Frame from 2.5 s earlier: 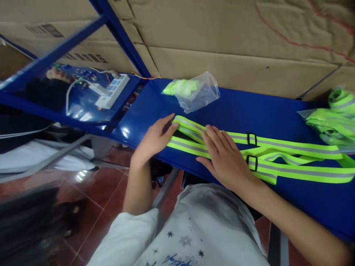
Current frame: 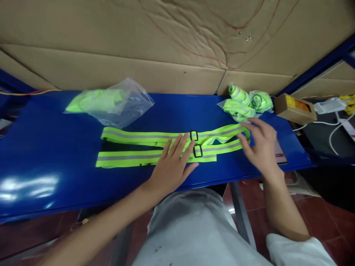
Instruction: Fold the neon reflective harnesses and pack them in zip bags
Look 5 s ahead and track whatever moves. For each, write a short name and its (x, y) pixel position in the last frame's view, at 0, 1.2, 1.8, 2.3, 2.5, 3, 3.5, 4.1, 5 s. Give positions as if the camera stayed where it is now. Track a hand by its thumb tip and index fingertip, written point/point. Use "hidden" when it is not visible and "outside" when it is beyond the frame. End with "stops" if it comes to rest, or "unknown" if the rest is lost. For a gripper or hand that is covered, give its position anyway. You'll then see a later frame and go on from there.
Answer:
neon yellow reflective harness: (176, 145) (176, 147) (175, 145) (174, 146) (174, 146) (174, 147) (175, 147) (186, 149) (185, 156)
left hand: (196, 163)/(193, 143) (191, 157)/(189, 136) (187, 154)/(187, 136) (186, 154)/(187, 136) (186, 154)/(187, 137) (186, 155)/(188, 138) (187, 154)/(188, 138) (105, 158)/(84, 147) (115, 163)/(106, 160)
right hand: (239, 136)/(237, 126) (238, 151)/(235, 144) (200, 153)/(197, 140) (227, 144)/(220, 146) (228, 144)/(222, 144) (226, 142)/(224, 142) (211, 154)/(205, 143) (138, 142)/(113, 139) (120, 142)/(123, 144)

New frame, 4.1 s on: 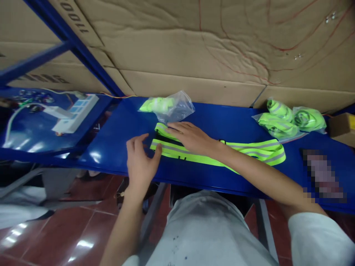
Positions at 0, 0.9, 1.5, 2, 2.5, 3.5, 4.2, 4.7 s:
neon yellow reflective harness: (217, 152) (215, 159) (214, 161) (217, 160) (216, 159) (214, 168) (209, 167) (206, 164)
left hand: (159, 145)/(149, 135) (161, 151)/(156, 148) (157, 154)/(161, 141) (167, 155)/(167, 149) (176, 157)/(174, 152) (170, 154)/(175, 146) (173, 149)/(165, 138) (179, 155)/(184, 143)
right hand: (181, 138)/(165, 133) (167, 136)/(168, 138) (169, 135)/(163, 138) (172, 139)/(162, 137) (174, 138)/(170, 137) (185, 137)/(180, 139) (186, 139)/(174, 132) (193, 140)/(179, 139)

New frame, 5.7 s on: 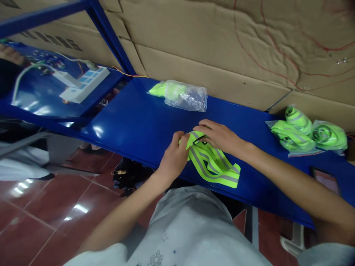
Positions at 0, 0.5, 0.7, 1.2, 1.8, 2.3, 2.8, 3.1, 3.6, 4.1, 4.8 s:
neon yellow reflective harness: (210, 158) (207, 159) (203, 152) (203, 143) (200, 143) (210, 152) (209, 152) (207, 150) (214, 164) (222, 159) (251, 138)
clear plastic zip bag: (186, 96) (186, 96) (186, 96) (186, 96) (186, 96) (186, 96) (186, 96) (186, 96) (186, 96) (186, 96) (209, 116)
left hand: (187, 146)/(191, 136) (198, 161)/(201, 157) (194, 148)/(191, 134) (193, 145)/(200, 138) (198, 146)/(194, 129) (199, 161)/(210, 153) (206, 161)/(207, 146) (204, 158)/(204, 140) (209, 169)/(216, 160) (221, 167)/(225, 131) (215, 132)/(228, 98)
right hand: (202, 138)/(194, 132) (212, 150)/(205, 149) (206, 144)/(200, 141) (209, 134)/(200, 132) (213, 139)/(201, 131) (221, 151)/(209, 145) (214, 157)/(209, 143) (212, 158)/(206, 142) (213, 172)/(214, 162) (214, 163)/(218, 157) (253, 132)/(242, 131)

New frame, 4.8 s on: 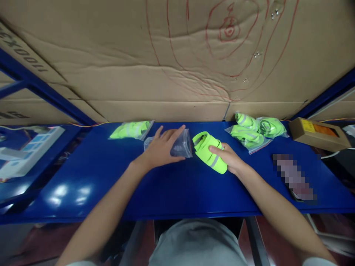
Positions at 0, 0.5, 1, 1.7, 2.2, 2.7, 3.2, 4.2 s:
neon yellow reflective harness: (210, 152) (210, 167) (203, 168) (194, 164) (184, 170) (180, 168) (183, 165) (188, 165)
clear plastic zip bag: (171, 144) (175, 163) (174, 166) (174, 164) (183, 169) (178, 168) (178, 164) (187, 162)
left hand: (182, 155)/(181, 125) (195, 178)/(201, 152) (196, 181)/(199, 152) (196, 173)/(197, 150) (200, 179)/(203, 157) (202, 181)/(203, 152) (193, 171)/(191, 152) (180, 145)/(188, 146)
right hand: (207, 148)/(203, 148) (201, 169)/(206, 163) (204, 168)/(200, 158) (199, 162)/(194, 156) (196, 172)/(199, 174) (195, 168)/(194, 162) (194, 160)/(189, 152) (211, 151)/(213, 154)

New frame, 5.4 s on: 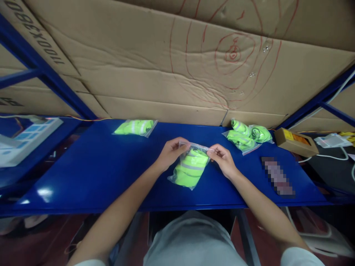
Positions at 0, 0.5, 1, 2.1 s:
neon yellow reflective harness: (190, 168) (189, 168) (177, 168) (179, 172)
clear plastic zip bag: (190, 166) (189, 166) (177, 165) (178, 169)
left hand: (191, 146)/(190, 147) (188, 143)/(187, 148) (170, 147)/(169, 150) (168, 159)/(168, 162)
right hand: (207, 152)/(209, 154) (206, 151)/(204, 152) (234, 146)/(229, 145) (218, 179)/(210, 174)

